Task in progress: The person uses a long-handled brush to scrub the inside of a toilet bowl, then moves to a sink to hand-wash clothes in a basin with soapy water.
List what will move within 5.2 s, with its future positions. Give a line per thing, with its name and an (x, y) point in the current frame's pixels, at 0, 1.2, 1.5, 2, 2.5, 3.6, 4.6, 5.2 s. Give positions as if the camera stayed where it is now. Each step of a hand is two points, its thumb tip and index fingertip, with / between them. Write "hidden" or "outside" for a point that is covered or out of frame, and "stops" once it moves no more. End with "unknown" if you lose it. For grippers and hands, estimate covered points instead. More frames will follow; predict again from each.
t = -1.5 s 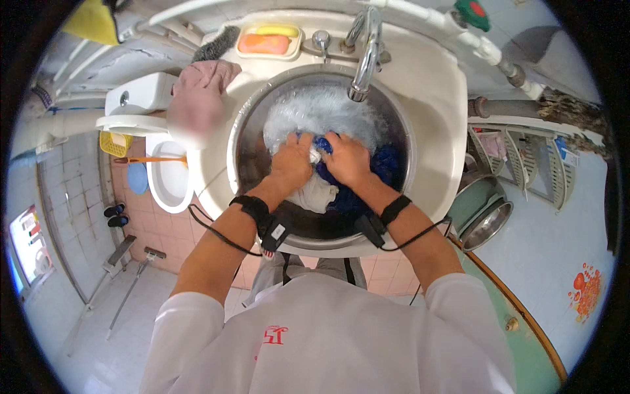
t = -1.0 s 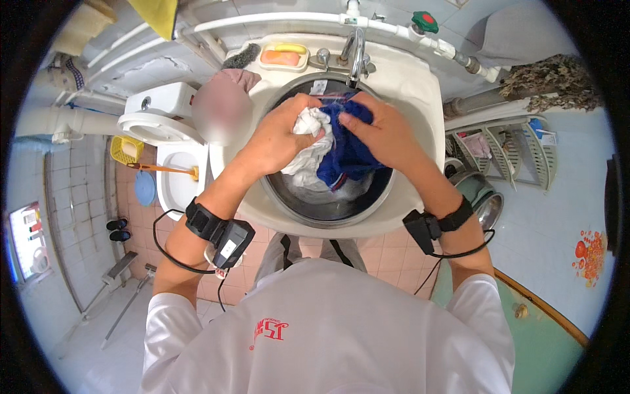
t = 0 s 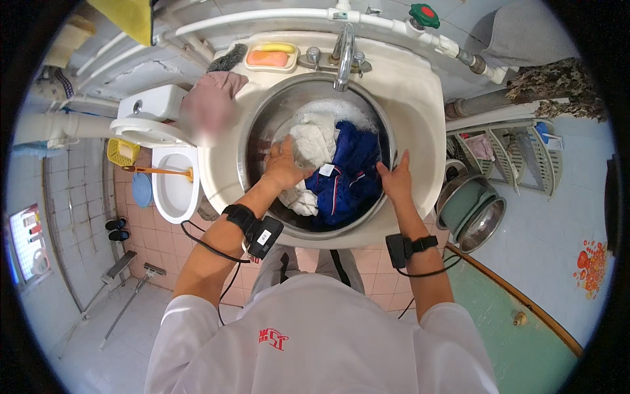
white garment: (308, 158) (309, 166) (316, 187) (317, 177) (318, 195) (301, 170) (304, 154) (314, 183)
dark blue garment: (346, 175) (340, 168) (343, 183) (341, 160) (341, 178) (336, 160) (334, 149) (333, 161)
left hand: (309, 175)/(287, 136) (315, 185)/(314, 152) (322, 165)/(316, 147) (315, 192)/(317, 161) (309, 152)/(310, 141) (310, 135)/(308, 125) (303, 137)/(300, 125) (308, 167)/(311, 142)
right hand: (386, 163)/(402, 149) (334, 182)/(343, 150) (329, 154)/(335, 134) (340, 181)/(349, 156) (327, 134)/(335, 138) (335, 130)/(342, 124) (335, 128)/(342, 121) (326, 162)/(328, 139)

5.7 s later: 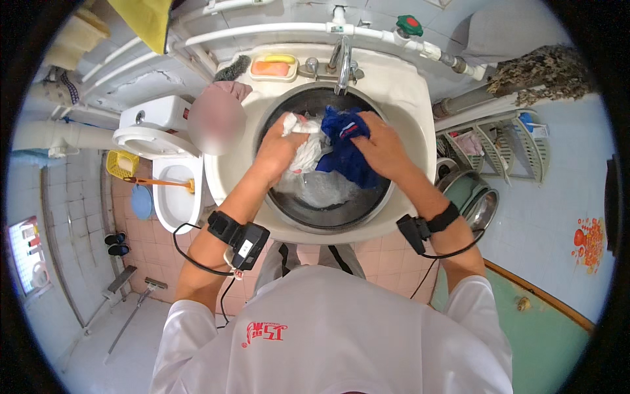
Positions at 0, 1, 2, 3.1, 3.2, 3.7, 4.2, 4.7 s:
white garment: (305, 148) (315, 143) (327, 140) (309, 178) (308, 177) (310, 192) (303, 173) (311, 188)
dark blue garment: (348, 148) (337, 176) (335, 178) (333, 163) (333, 162) (332, 178) (335, 164) (335, 170)
left hand: (306, 133)/(307, 122) (309, 213)/(309, 201) (327, 139)/(318, 128) (316, 186)/(311, 163) (314, 191)/(311, 165) (314, 145)/(304, 146) (309, 191)/(312, 155) (313, 142)/(304, 138)
right hand: (352, 136)/(354, 114) (357, 192)/(365, 166) (341, 132)/(349, 136) (334, 179)/(346, 153) (332, 183)/(343, 155) (324, 140)/(329, 135) (332, 183)/(337, 151) (323, 132)/(329, 131)

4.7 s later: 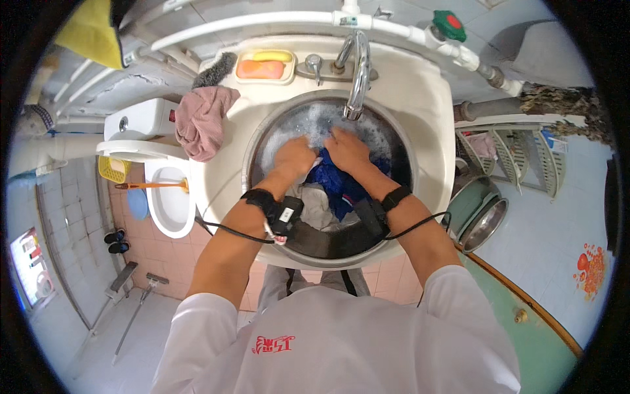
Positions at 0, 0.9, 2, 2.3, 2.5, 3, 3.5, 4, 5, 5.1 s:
white garment: (313, 202) (317, 210) (314, 184) (305, 220) (303, 182) (304, 176) (304, 182) (302, 172) (309, 194) (310, 224)
dark blue garment: (340, 182) (352, 182) (346, 196) (337, 209) (338, 187) (348, 184) stops
left hand: (315, 150)/(305, 144) (322, 201)/(317, 180) (315, 210)/(324, 177) (323, 175)/(320, 152) (314, 153)/(311, 139) (313, 200)/(314, 174) (316, 131)/(307, 134) (316, 194)/(316, 169) (315, 191)/(316, 166) (316, 181)/(315, 159)
right hand: (327, 139)/(334, 136) (365, 192)/(364, 168) (338, 207)/(344, 178) (336, 174)/(335, 152) (323, 140)/(332, 130) (334, 191)/(349, 157) (331, 133)/(341, 122) (328, 194)/(340, 161) (329, 192)/(332, 160) (330, 180)/(334, 155)

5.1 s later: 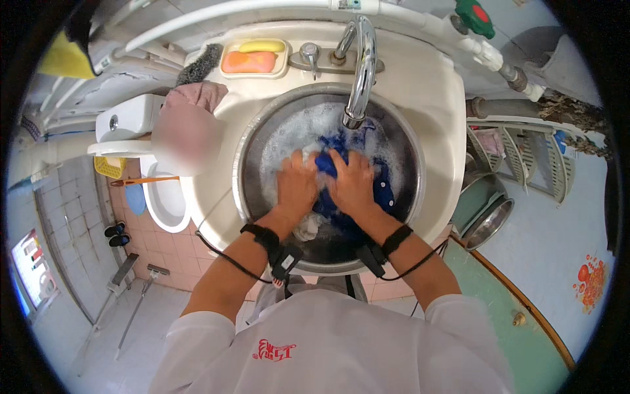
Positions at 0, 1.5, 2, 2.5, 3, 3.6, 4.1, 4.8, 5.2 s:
white garment: (308, 225) (303, 162) (319, 157) (316, 188) (319, 150) (329, 181) (320, 199) (318, 181) (315, 200)
dark blue garment: (345, 182) (344, 197) (340, 201) (336, 197) (347, 176) (341, 207) (349, 185) (345, 190) (350, 181)
left hand: (315, 178)/(314, 155) (303, 234)/(301, 222) (325, 154)/(310, 132) (313, 197)/(303, 172) (316, 160)/(311, 128) (321, 177)/(317, 156) (320, 206)/(318, 163) (322, 149)/(310, 150) (314, 217)/(317, 181)
right hand: (330, 178)/(334, 151) (339, 239)/(340, 213) (334, 150)/(351, 135) (328, 193)/(333, 154) (348, 149)/(357, 125) (339, 171)/(344, 145) (346, 176)/(359, 169) (331, 136)/(343, 136) (339, 200)/(353, 188)

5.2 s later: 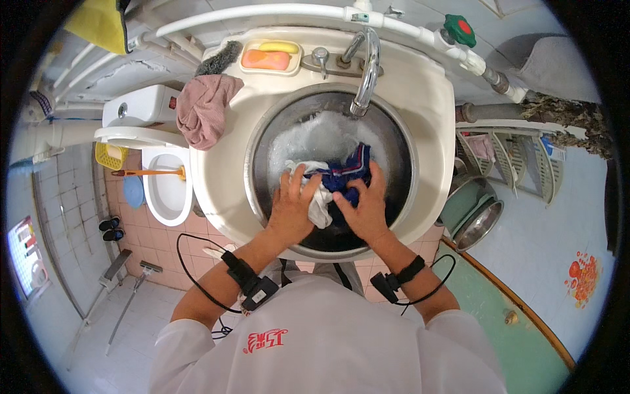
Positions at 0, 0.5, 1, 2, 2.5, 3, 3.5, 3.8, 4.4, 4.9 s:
white garment: (316, 192) (329, 162) (317, 171) (301, 169) (303, 159) (320, 173) (301, 190) (311, 182) (303, 206) (306, 181)
dark blue garment: (348, 175) (346, 185) (355, 178) (348, 182) (337, 180) (344, 189) (339, 182) (340, 187) (335, 192) (342, 178)
left hand: (314, 209)/(318, 174) (322, 159)/(317, 143) (327, 162)/(327, 138) (293, 214)/(316, 189) (326, 127)/(314, 129) (319, 196)/(321, 166) (321, 137)/(315, 139) (318, 195)/(312, 175) (312, 143)/(308, 143) (312, 205)/(313, 172)
right hand: (337, 193)/(350, 183) (341, 149)/(344, 142) (354, 139)/(368, 129) (327, 222)/(338, 206) (349, 127)/(356, 127) (339, 195)/(344, 161) (336, 138)/(342, 138) (334, 197)/(348, 168) (332, 146)/(339, 141) (328, 200)/(339, 169)

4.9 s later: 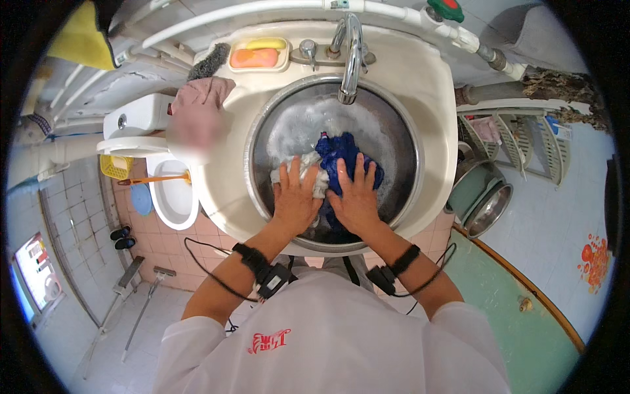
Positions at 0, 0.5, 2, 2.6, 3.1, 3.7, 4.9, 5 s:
white garment: (307, 174) (314, 195) (326, 156) (336, 194) (314, 207) (296, 157) (316, 184) (320, 153)
dark blue garment: (345, 169) (343, 178) (381, 169) (413, 182) (401, 183) (348, 172) (347, 181) (350, 173)
left hand: (316, 198)/(314, 165) (317, 140)/(308, 139) (304, 117)/(327, 119) (322, 173)/(354, 151) (321, 142)/(354, 129) (301, 203)/(303, 185) (320, 137)/(314, 136) (322, 135)/(316, 130)
right hand: (332, 192)/(340, 160) (333, 131)/(338, 126) (377, 116)/(375, 102) (469, 98)/(443, 52) (464, 103)/(443, 56) (339, 216)/(340, 190) (337, 133)/(344, 127) (342, 137)/(352, 127)

